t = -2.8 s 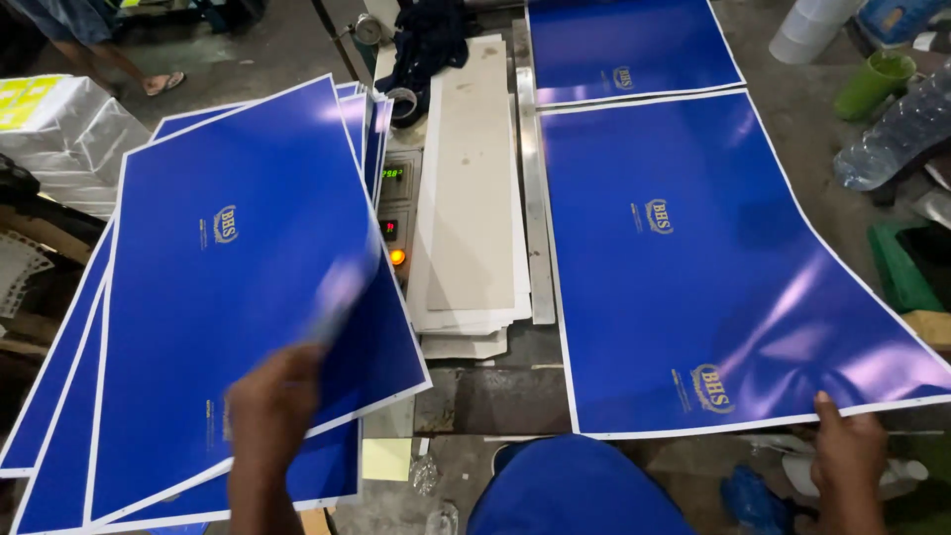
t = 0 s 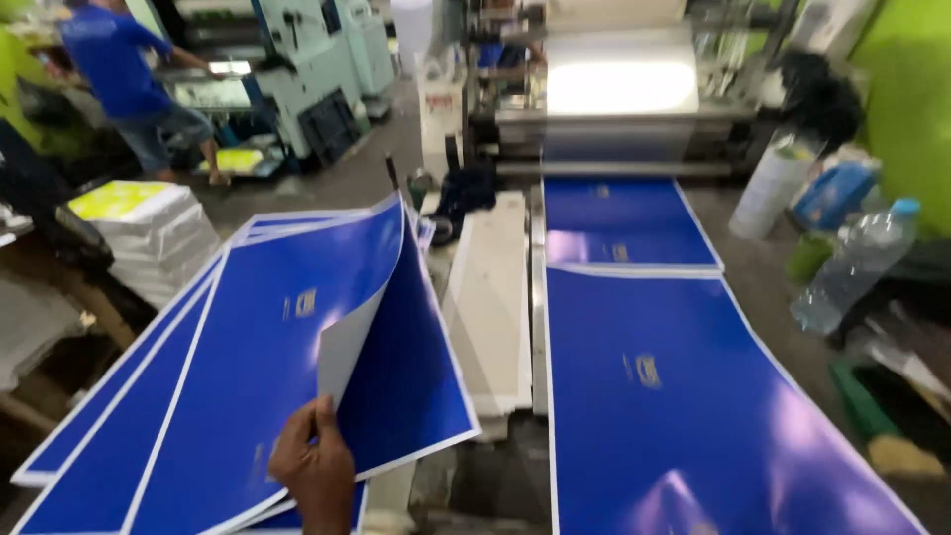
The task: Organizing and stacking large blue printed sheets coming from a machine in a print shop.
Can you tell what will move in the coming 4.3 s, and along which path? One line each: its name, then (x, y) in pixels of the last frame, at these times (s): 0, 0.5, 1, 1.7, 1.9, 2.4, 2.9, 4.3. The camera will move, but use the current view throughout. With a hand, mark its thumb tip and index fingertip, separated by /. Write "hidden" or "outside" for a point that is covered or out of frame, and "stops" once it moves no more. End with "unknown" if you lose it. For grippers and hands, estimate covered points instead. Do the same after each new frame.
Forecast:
blue printed sheet: hidden (691, 399) (685, 331) (728, 275) stops
blue printed sheet: (267, 349) (311, 363) (318, 366) (447, 377) (479, 387) (614, 373) (696, 382) (666, 312)
blue printed sheet: hidden (465, 417) (465, 417) (465, 417) (465, 417) (410, 387) (390, 327) (459, 319)
left hand: (335, 397)/(333, 396) (367, 448)/(370, 451) (373, 460)/(377, 460) (595, 484)/(593, 468) (650, 505)/(646, 485) outside/(496, 489) (401, 431)/(397, 450) (443, 417)/(441, 409)

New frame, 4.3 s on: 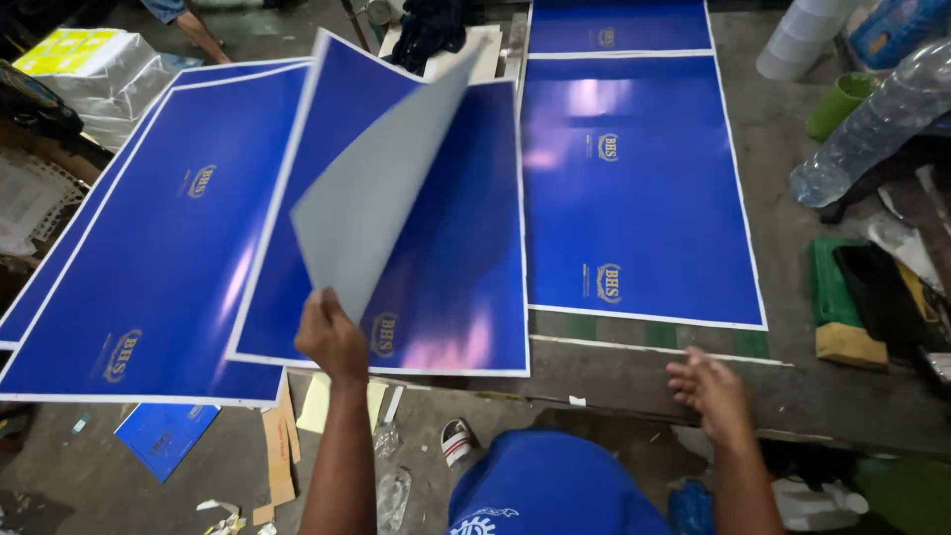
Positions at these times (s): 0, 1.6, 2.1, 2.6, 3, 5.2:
blue printed sheet: (349, 193) (629, 265) (671, 277) (681, 312) (717, 242) (632, 42)
right hand: (694, 359)/(685, 349) (713, 363)/(723, 342) (765, 443)/(782, 431) (785, 497)/(805, 481) (780, 411)/(806, 395) (656, 186)/(673, 183)

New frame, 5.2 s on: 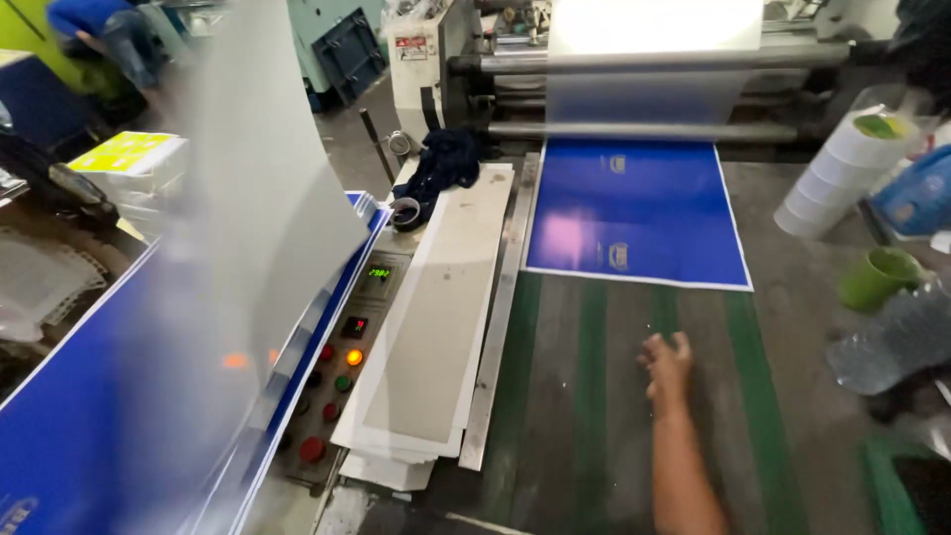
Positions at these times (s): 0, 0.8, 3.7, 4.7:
blue printed sheet: hidden (523, 398) (510, 231) (510, 231)
blue printed sheet: hidden hidden (650, 433) (244, 347)
blue printed sheet: hidden hidden (97, 368) outside
right hand: (655, 339)/(676, 335) outside/(642, 525) outside outside/(609, 528)

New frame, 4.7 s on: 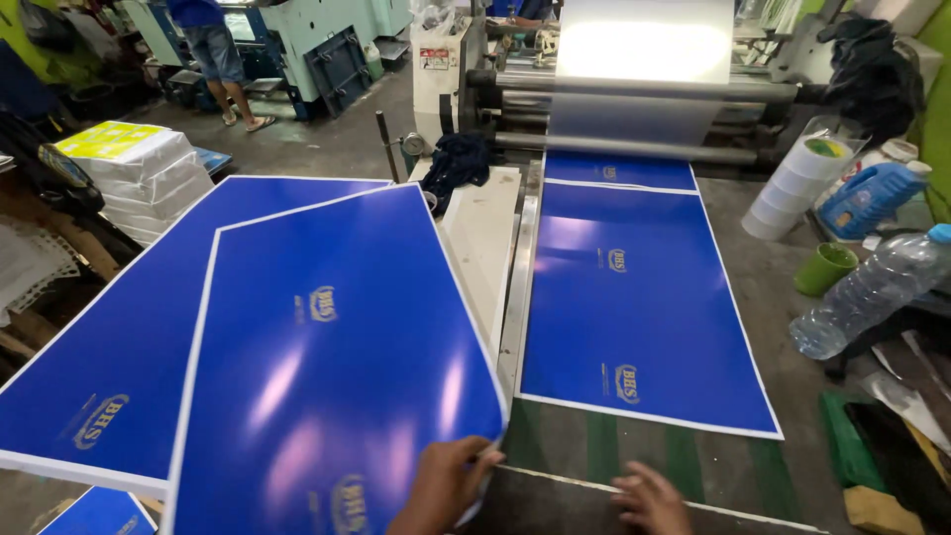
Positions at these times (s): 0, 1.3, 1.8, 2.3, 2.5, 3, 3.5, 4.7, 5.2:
blue printed sheet: (334, 364) hidden hidden hidden (636, 332) (590, 165) stops
blue printed sheet: (126, 327) (211, 306) (225, 278) (267, 324) (260, 342) (323, 381) (423, 386) hidden (641, 363)
blue printed sheet: hidden hidden hidden (144, 331) (144, 331) (144, 331) (144, 331) (208, 301) (214, 284)
left hand: (497, 455)/(490, 448) (267, 464)/(234, 482) (145, 413)/(141, 430) (354, 431)/(337, 440) (381, 442)/(374, 443) (492, 453)/(487, 445) (597, 484)/(586, 458) (228, 460)/(228, 465) (204, 405)/(177, 430)

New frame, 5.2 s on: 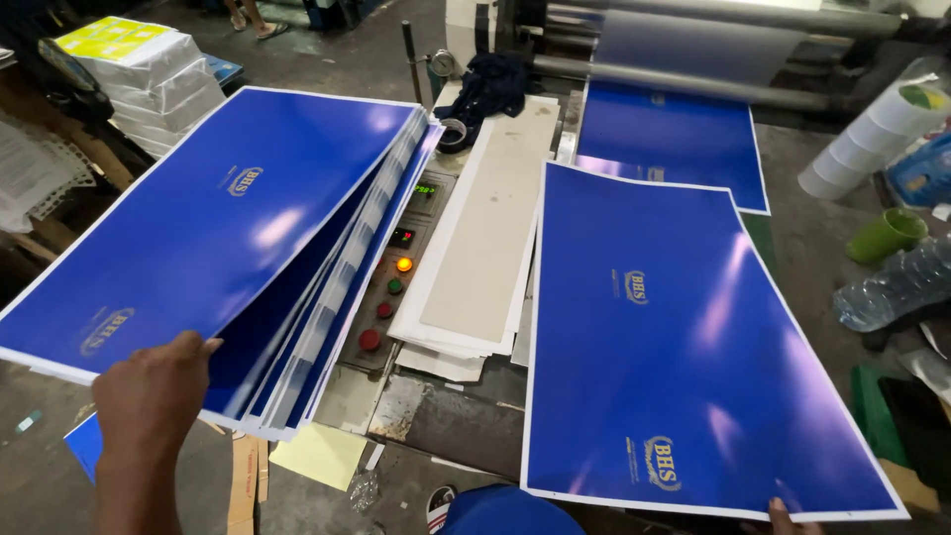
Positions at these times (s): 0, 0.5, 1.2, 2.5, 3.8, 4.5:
blue printed sheet: (669, 334) (681, 296) (711, 213) stops
blue printed sheet: (215, 223) (225, 245) (277, 294) (480, 352) (692, 297) (674, 121)
blue printed sheet: hidden hidden (111, 264) (111, 264) (252, 256) (240, 255)
left hand: (212, 343)/(187, 366) (298, 355)/(287, 367) (402, 386)/(409, 378) (679, 476)/(671, 433) (270, 390)/(264, 400) (251, 353)/(236, 359)
right hand: (781, 518)/(786, 497) (760, 471)/(759, 459) (711, 390)/(733, 379) (598, 493)/(602, 452) (721, 430)/(715, 424) (719, 481)/(711, 460)

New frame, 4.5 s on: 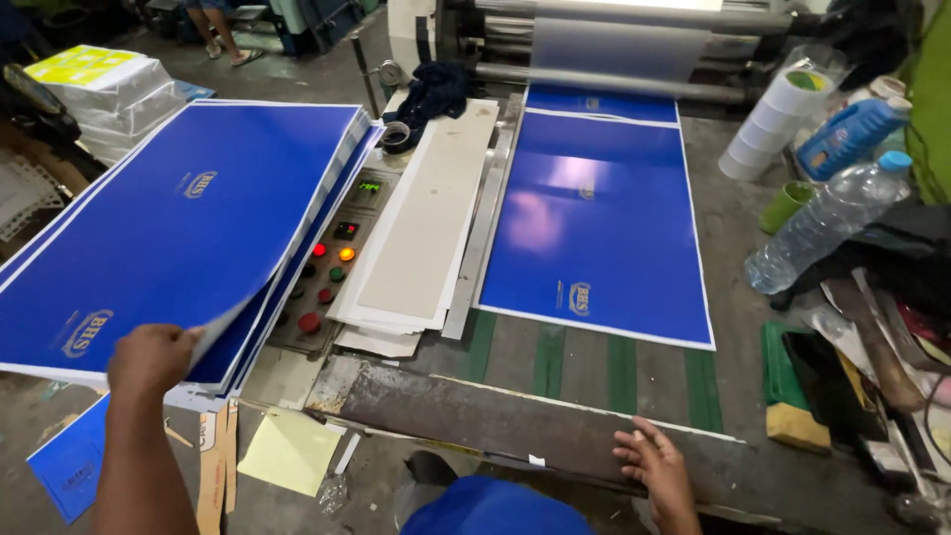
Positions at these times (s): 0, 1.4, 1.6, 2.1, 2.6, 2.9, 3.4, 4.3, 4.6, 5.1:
blue printed sheet: (171, 230) (563, 310) (562, 306) (565, 303) (560, 251) (572, 220) (486, 115) stops
blue printed sheet: hidden (189, 273) (190, 263) (159, 243) (166, 232) (186, 237) (325, 274) (561, 297) (593, 333) (603, 348)
blue printed sheet: hidden hidden hidden hidden hidden hidden (113, 280) (145, 241) (114, 233) (127, 228)
left hand: (193, 329)/(181, 337) (384, 408)/(369, 341) (330, 402)/(308, 348) (244, 327)/(239, 330) (261, 329)/(259, 327) (263, 322)/(259, 321) (483, 326)/(480, 322) (286, 428)/(287, 372) (236, 391)/(237, 374) (165, 313)/(171, 315)
right hand: (641, 436)/(637, 419) (655, 446)/(661, 433) (662, 438)/(666, 428) (679, 457)/(695, 451) (645, 385)/(653, 382) (637, 340)/(629, 341) (518, 386)/(517, 365) (642, 425)/(662, 401) (685, 481)/(704, 450) (684, 516)/(699, 494)

